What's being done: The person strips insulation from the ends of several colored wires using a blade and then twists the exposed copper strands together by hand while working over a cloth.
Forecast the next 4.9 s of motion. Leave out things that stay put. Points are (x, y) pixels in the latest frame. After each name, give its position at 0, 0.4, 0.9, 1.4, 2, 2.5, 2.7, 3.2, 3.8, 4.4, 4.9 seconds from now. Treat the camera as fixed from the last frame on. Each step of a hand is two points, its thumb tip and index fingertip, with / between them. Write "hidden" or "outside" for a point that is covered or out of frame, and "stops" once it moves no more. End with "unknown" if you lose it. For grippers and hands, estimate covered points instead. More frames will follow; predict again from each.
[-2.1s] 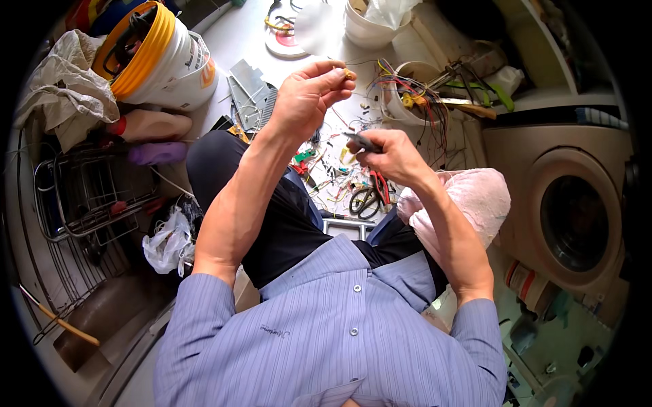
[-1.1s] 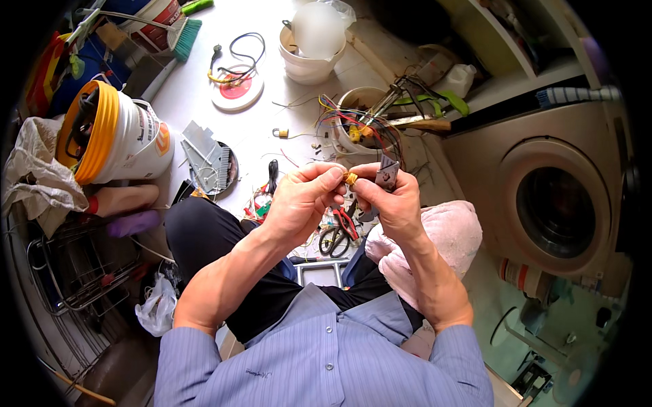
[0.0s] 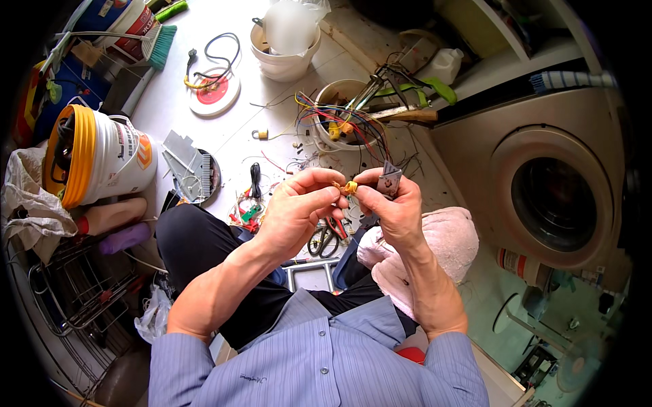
gray metal utility knife: (388, 183) (382, 187) (386, 183) (381, 184) (371, 188) (391, 184) (381, 185) (389, 184) (383, 183) (417, 179) (427, 176)
small yellow coil bobbin: (350, 187) (345, 192) (354, 185) (350, 192) (337, 199) (359, 187) (348, 194) (354, 191) (346, 195) (385, 173) (392, 171)
thin copper wire strands: hidden hidden (333, 182) (331, 184) (334, 186) (336, 188) (336, 189) (335, 192) (335, 194) (339, 172) (368, 179)
left hand: (334, 187)/(343, 178) (326, 195)/(335, 191) (300, 171)/(311, 171) (311, 178)/(328, 177) (327, 201)/(329, 207) (316, 188)/(323, 194) (334, 195)/(337, 189) (320, 194)/(324, 197) (327, 192)/(329, 192) (287, 166)/(291, 175) (277, 160)/(282, 169)
right hand: (360, 189)/(355, 180) (355, 193)/(350, 186) (364, 186)/(359, 180) (359, 192)/(353, 184) (346, 198)/(342, 193) (369, 188)/(364, 181) (357, 193)/(353, 188) (363, 191)/(359, 187) (359, 192)/(357, 189) (398, 175)/(396, 170) (405, 169)/(405, 166)

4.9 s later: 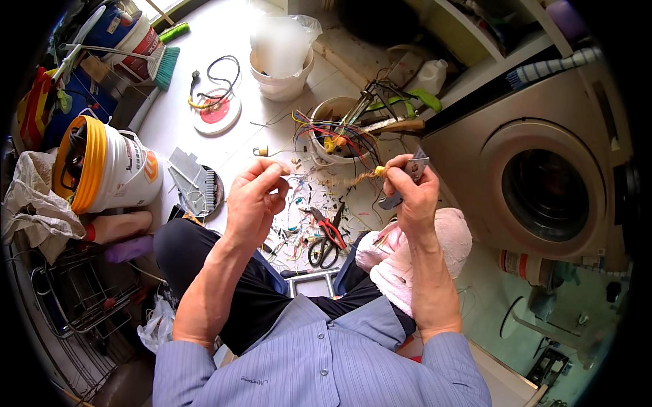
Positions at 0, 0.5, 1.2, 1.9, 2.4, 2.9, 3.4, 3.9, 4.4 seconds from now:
gray metal utility knife: (412, 173) (373, 185) (423, 169) (382, 185) (421, 165) (440, 169) (374, 170) (372, 188) (371, 211)
small yellow coil bobbin: (379, 171) (340, 194) (380, 166) (346, 204) (366, 196) (359, 179) (320, 174) (353, 185) (344, 213)
thin copper wire strands: (358, 179) (325, 195) (347, 176) (340, 211) (358, 201) (350, 182) (324, 173) (323, 173) (332, 205)
left hand: (276, 165)/(281, 173) (343, 200)/(341, 199) (297, 189)/(299, 198) (323, 192)/(320, 195) (339, 223)/(337, 228) (294, 210)/(292, 219) (301, 185)/(285, 203) (291, 161)/(282, 189) (320, 204)/(315, 217)
right hand: (391, 169)/(391, 166) (350, 191)/(350, 187) (406, 159)/(403, 158) (371, 175)/(370, 175) (408, 151)/(411, 147) (438, 148)/(441, 146) (362, 177)/(363, 158) (351, 192)/(346, 178) (347, 218)/(349, 217)

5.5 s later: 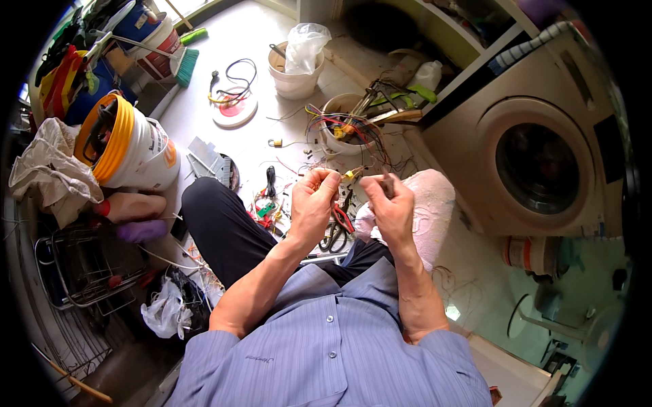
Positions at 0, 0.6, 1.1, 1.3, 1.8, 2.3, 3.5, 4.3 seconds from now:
gray metal utility knife: (388, 184) (375, 192) (375, 191) (391, 189) (397, 196) (391, 200) (416, 194) (394, 198)
small yellow coil bobbin: (349, 175) (344, 173) (351, 189) (358, 190) (375, 191) (365, 196) (395, 181) (371, 189)
thin copper wire strands: (341, 177) (334, 171) (342, 182) (325, 181) (280, 158) (351, 192) (300, 169) hidden
left hand: (336, 172)/(338, 179) (331, 167)/(335, 175) (335, 177)/(336, 185) (302, 160)/(308, 167) (260, 140)/(267, 143) (356, 203)/(362, 180) (203, 152)/(211, 155) (311, 157)/(324, 162)
right hand: (364, 183)/(365, 185) (355, 194)/(357, 197) (358, 193)/(360, 186) (370, 190)/(374, 185) (373, 197)/(374, 187) (365, 204)/(363, 193) (395, 187)/(395, 179) (374, 196)/(374, 186)

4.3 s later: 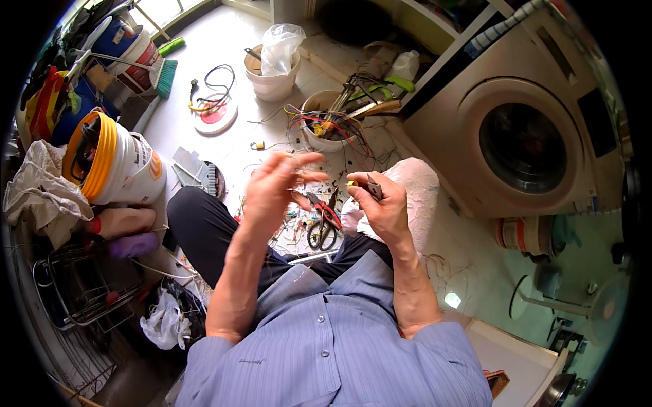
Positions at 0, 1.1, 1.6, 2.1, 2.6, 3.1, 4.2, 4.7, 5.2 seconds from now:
gray metal utility knife: (374, 190) (409, 181) (418, 184) (418, 187) (412, 195) (386, 199) (405, 194) (364, 196) (448, 191)
small yellow coil bobbin: (350, 183) (388, 168) (392, 178) (393, 180) (385, 188) (357, 201) (385, 182) hidden hidden
thin copper wire strands: hidden (346, 172) (343, 181) (333, 185) (334, 189) (335, 195) (343, 197) (324, 204) (348, 178)
left hand: (286, 157)/(300, 161) (304, 182)/(309, 186) (296, 186)/(299, 189) (284, 194)/(287, 199) (280, 189)/(286, 191) (330, 196)/(337, 192) (328, 203)/(330, 207) (335, 202)/(338, 207) (250, 167)/(259, 168)
right hand: (354, 190)/(353, 180) (392, 168)/(388, 158) (396, 179)/(394, 178) (398, 183)/(392, 182) (387, 194)/(386, 191) (361, 203)/(361, 198) (387, 183)/(386, 188) (342, 200)/(343, 197) (442, 175)/(436, 182)

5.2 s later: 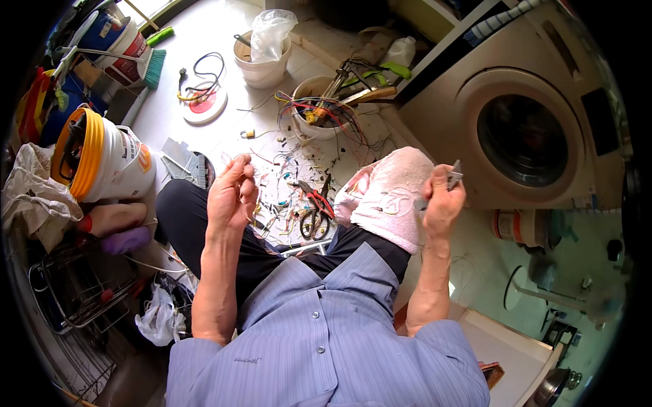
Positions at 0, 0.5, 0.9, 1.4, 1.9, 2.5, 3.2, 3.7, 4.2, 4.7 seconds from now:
gray metal utility knife: (446, 183) (493, 216) (496, 227) (496, 228) (492, 211) (479, 200) (393, 203) (447, 190) (507, 203) (477, 202)
thin copper wire strands: (341, 168) (368, 189) (382, 205) (381, 204) (426, 239) (314, 196) (342, 204) (364, 200) (383, 205) (346, 202)
left hand: (238, 158)/(247, 159) (252, 160)/(262, 161) (275, 171)/(284, 174) (274, 172)/(283, 176) (291, 177)/(305, 172) (308, 203)/(317, 178) (335, 205)/(339, 211) (325, 200)/(337, 197) (319, 191)/(331, 183) (303, 175)/(345, 184)
right hand: (440, 167)/(434, 173) (506, 200)/(502, 204) (508, 209)/(503, 213) (508, 210)/(504, 217) (502, 192)/(497, 200) (484, 181)/(476, 190) (378, 201)/(383, 192) (426, 185)/(432, 188) (494, 190)/(492, 196) (469, 185)/(468, 191)

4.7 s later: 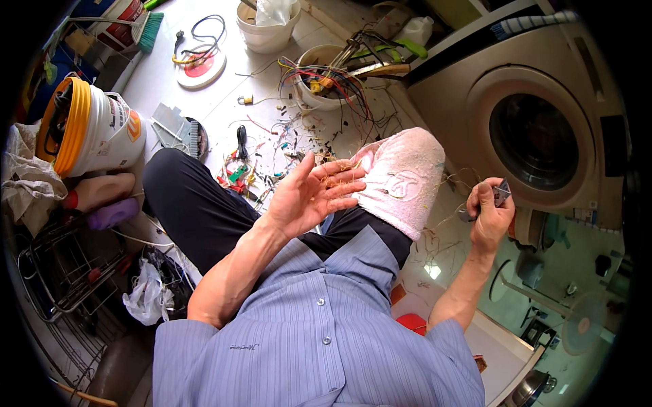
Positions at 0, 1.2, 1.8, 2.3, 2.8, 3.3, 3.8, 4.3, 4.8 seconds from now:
gray metal utility knife: (490, 199) (464, 212) (478, 214) (365, 241) (322, 253) (310, 256) (304, 255) (314, 243) (348, 227)
thin copper wire strands: (354, 183) (334, 172) (326, 172) (327, 177) (324, 170) (325, 170) (325, 171) (343, 184) (324, 173)
left hand: (309, 150)/(353, 162) (293, 145)/(339, 154) unknown
right hand: (485, 181)/(482, 187) (442, 197)/(448, 198) (459, 194)/(462, 193) (360, 225)/(361, 219) (323, 246)/(321, 241) (311, 250)/(315, 248) (308, 252)/(313, 250) (300, 254)/(299, 252) (326, 237)/(327, 237)

